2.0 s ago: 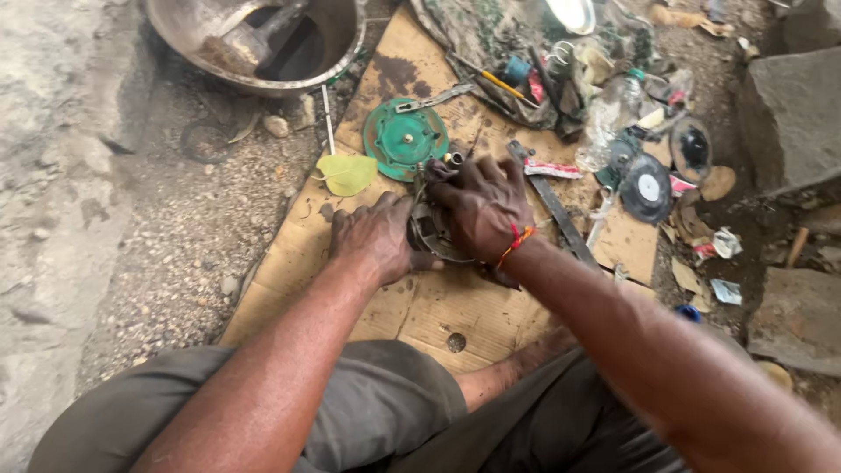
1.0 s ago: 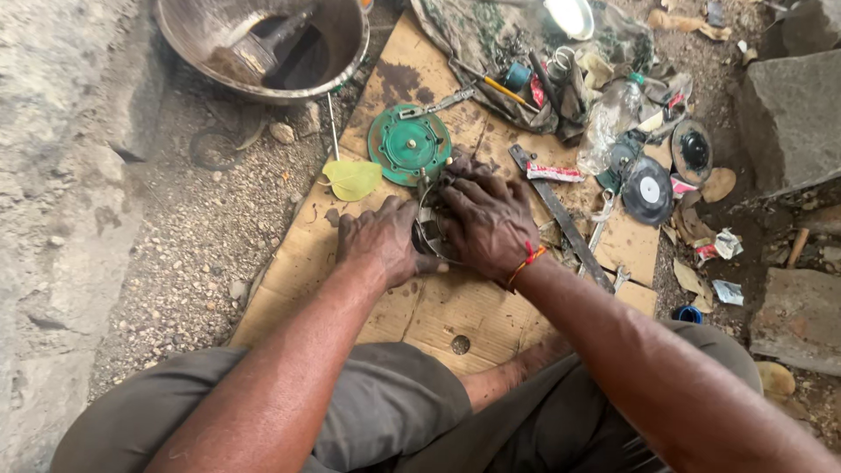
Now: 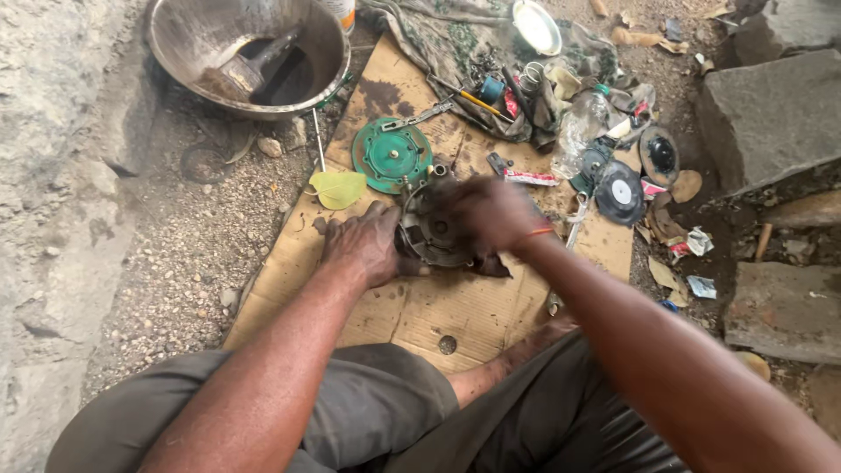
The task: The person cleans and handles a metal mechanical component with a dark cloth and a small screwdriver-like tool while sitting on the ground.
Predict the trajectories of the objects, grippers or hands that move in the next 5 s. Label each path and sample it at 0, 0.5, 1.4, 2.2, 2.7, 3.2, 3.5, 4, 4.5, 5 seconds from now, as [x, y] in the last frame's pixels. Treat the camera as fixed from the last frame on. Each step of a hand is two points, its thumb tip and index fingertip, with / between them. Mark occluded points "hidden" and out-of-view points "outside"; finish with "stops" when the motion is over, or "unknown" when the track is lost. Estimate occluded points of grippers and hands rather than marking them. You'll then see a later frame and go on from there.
round metal housing: [438, 227] [456, 229] [422, 216] [440, 221] [438, 217] [429, 211] [440, 215] stops
dark cloth: [476, 236] [532, 212] [474, 197] [464, 246] [463, 218] [454, 215] [442, 232] [408, 270] [484, 255] [468, 234]
left hand: [419, 268]/[400, 210] [427, 235]/[404, 220] [401, 201]/[385, 188] [418, 208]/[407, 185] [411, 203]/[404, 184] [409, 202]/[409, 184] [410, 206]/[411, 180] [413, 206]/[407, 174] [419, 205]/[414, 178] [424, 202]/[419, 180]
right hand: [463, 209]/[456, 207] [556, 169]/[560, 153] [444, 241]/[451, 177] [465, 239]/[478, 230] [421, 263]/[436, 211] [411, 276]/[432, 213] [430, 267]/[436, 236] [420, 281]/[423, 236] [503, 222]/[497, 213] [461, 270]/[454, 240]

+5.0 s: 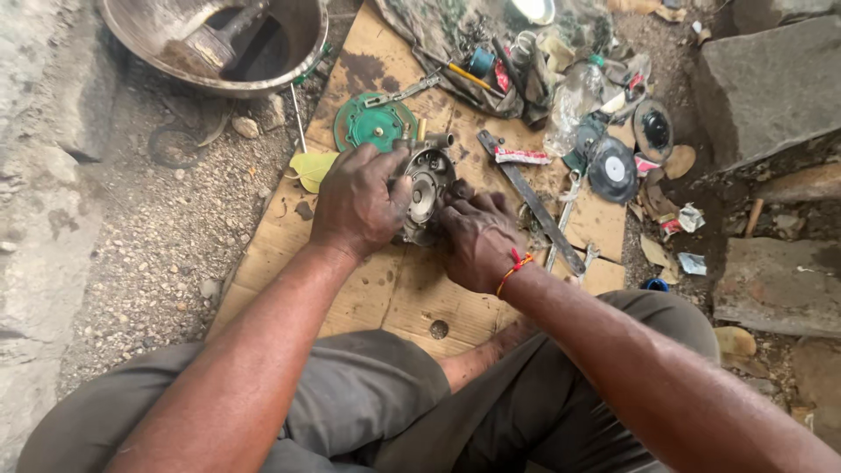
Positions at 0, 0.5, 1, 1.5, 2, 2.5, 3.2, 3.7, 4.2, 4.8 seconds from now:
dark cloth: [453, 210] [442, 233] [472, 223] [430, 200] [507, 196] [486, 211] [422, 268] [411, 240] [407, 252] [410, 244]
left hand: [404, 177]/[400, 154] [403, 184]/[399, 158] [387, 175]/[385, 163] [381, 178]/[378, 164] [387, 204]/[367, 186] [405, 213]/[378, 202] [411, 248]/[402, 251] [368, 193]/[351, 191] [384, 222]/[379, 210] [389, 216]/[382, 192]
right hand: [446, 247]/[439, 217] [436, 249]/[441, 238] [491, 197]/[491, 190] [416, 218]/[415, 206] [535, 153]/[533, 147] [476, 212]/[467, 187] [470, 223]/[462, 211] [433, 169]/[438, 152] [418, 197]/[421, 193] [421, 191]/[411, 172]

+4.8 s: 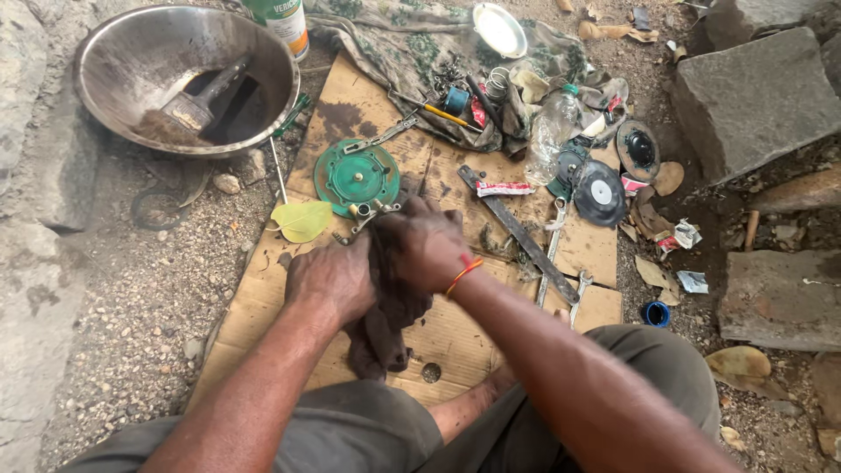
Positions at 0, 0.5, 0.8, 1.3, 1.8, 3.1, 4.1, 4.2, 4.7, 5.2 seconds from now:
round metal housing: [392, 243] [396, 250] [397, 246] [392, 238] [394, 249] [396, 255] [396, 255] [396, 255] [378, 253] [381, 253]
yellow-handled screwdriver: [444, 114] [444, 114] [444, 114] [432, 111] [536, 79] [454, 249] [502, 203] [467, 223] [430, 231] [428, 239]
left hand: [367, 269]/[360, 245] [374, 266]/[356, 257] [372, 273]/[352, 272] [370, 271]/[355, 272] [361, 284]/[341, 283] [387, 292]/[378, 293] [397, 307]/[367, 319] [378, 280]/[340, 303] [388, 297]/[335, 241] [378, 308]/[337, 231]
right hand: [396, 243]/[386, 223] [501, 231]/[520, 226] [488, 194]/[499, 190] [456, 128]/[454, 120] [499, 110]/[508, 107] [430, 265]/[436, 255] [472, 210]/[481, 207] [440, 228]/[452, 224] [398, 225]/[402, 220] [394, 234]/[396, 229]

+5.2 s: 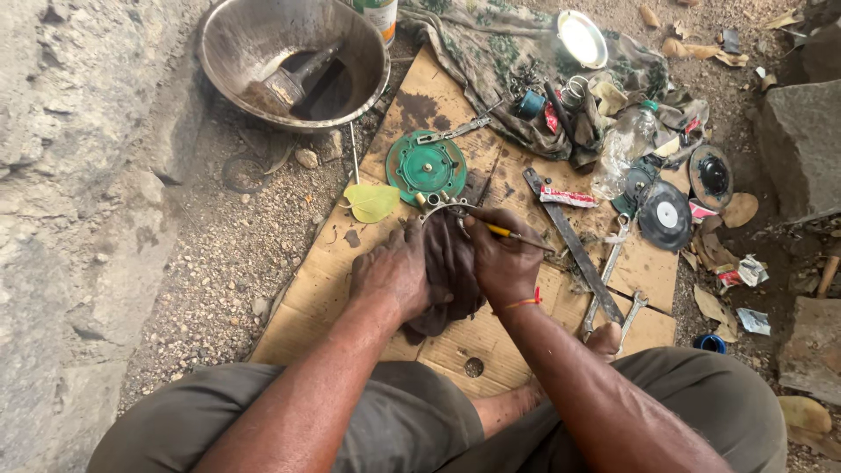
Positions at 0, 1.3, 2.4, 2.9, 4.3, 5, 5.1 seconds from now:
dark cloth: [447, 273] [433, 293] [434, 279] [445, 269] [431, 289] [454, 274] [461, 278]
yellow-handled screwdriver: [501, 231] [462, 277] [467, 267] [483, 242] [457, 269] [518, 223] [533, 222]
left hand: [437, 292]/[406, 214] [423, 272]/[407, 209] [443, 287]/[410, 211] [437, 280]/[415, 207] [419, 264]/[416, 206] [416, 262]/[426, 230] [424, 267]/[432, 247]
right hand: [463, 223]/[465, 218] [442, 255]/[443, 244] [452, 248]/[446, 236] [461, 232]/[458, 224] [441, 244]/[441, 235] [479, 230]/[476, 221] [493, 226]/[489, 215]

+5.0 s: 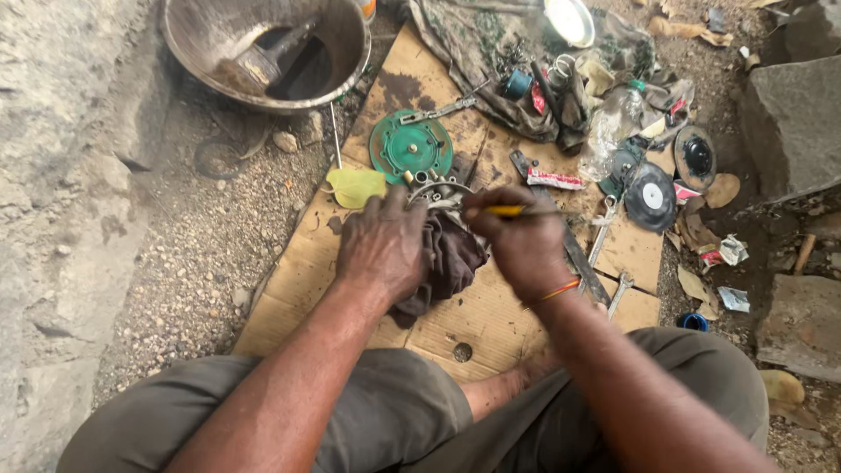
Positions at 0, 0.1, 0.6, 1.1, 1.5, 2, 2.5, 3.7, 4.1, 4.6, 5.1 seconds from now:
dark cloth: [443, 263] [450, 267] [428, 269] [421, 273] [431, 315] [435, 306] [447, 269] [448, 255] [448, 261] [449, 258] [451, 255]
yellow-handled screwdriver: [507, 210] [523, 208] [518, 208] [505, 218] [490, 234] [479, 244] [474, 206] [495, 191] [494, 193] [478, 203] [490, 205]
left hand: [403, 251]/[414, 218] [412, 256]/[420, 236] [389, 235]/[388, 238] [405, 244]/[406, 227] [409, 299]/[433, 285] [422, 312]/[424, 300] [431, 270]/[422, 245] [409, 266]/[412, 244] [412, 251]/[414, 248] [413, 252]/[416, 245] [428, 283]/[412, 226]
right hand: [468, 217]/[465, 208] [482, 213]/[478, 202] [482, 213]/[483, 201] [469, 232]/[466, 226] [463, 248]/[446, 249] [460, 285]/[465, 275] [466, 218]/[471, 198] [474, 193]/[479, 177] [510, 179]/[509, 183] [483, 203]/[484, 201] [479, 203]/[485, 201]

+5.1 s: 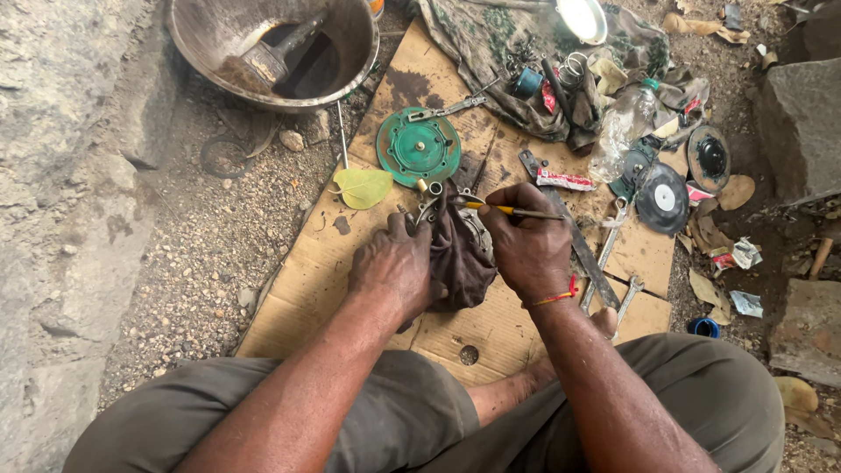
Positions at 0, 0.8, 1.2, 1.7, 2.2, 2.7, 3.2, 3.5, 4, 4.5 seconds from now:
dark cloth: [456, 259] [449, 260] [448, 262] [445, 260] [433, 272] [448, 268] [440, 270] [454, 263] stops
yellow-handled screwdriver: [497, 209] [481, 210] [485, 208] [472, 215] [462, 244] [482, 225] [469, 235] [519, 193] [490, 204] [513, 195]
left hand: [433, 287]/[417, 228] [406, 262]/[407, 211] [406, 269]/[407, 214] [412, 274]/[405, 210] [398, 275]/[404, 207] [390, 267]/[403, 208] [403, 268]/[404, 214] [399, 265]/[407, 207] [406, 262]/[407, 212] [395, 261]/[409, 202]
right hand: [486, 207]/[492, 205] [466, 204]/[466, 203] [465, 207]/[464, 205] [455, 210]/[457, 208] [451, 243]/[450, 234] [460, 234]/[457, 226] [456, 235]/[455, 226] [487, 191]/[492, 189] [458, 210]/[458, 205] [491, 195]/[492, 190]

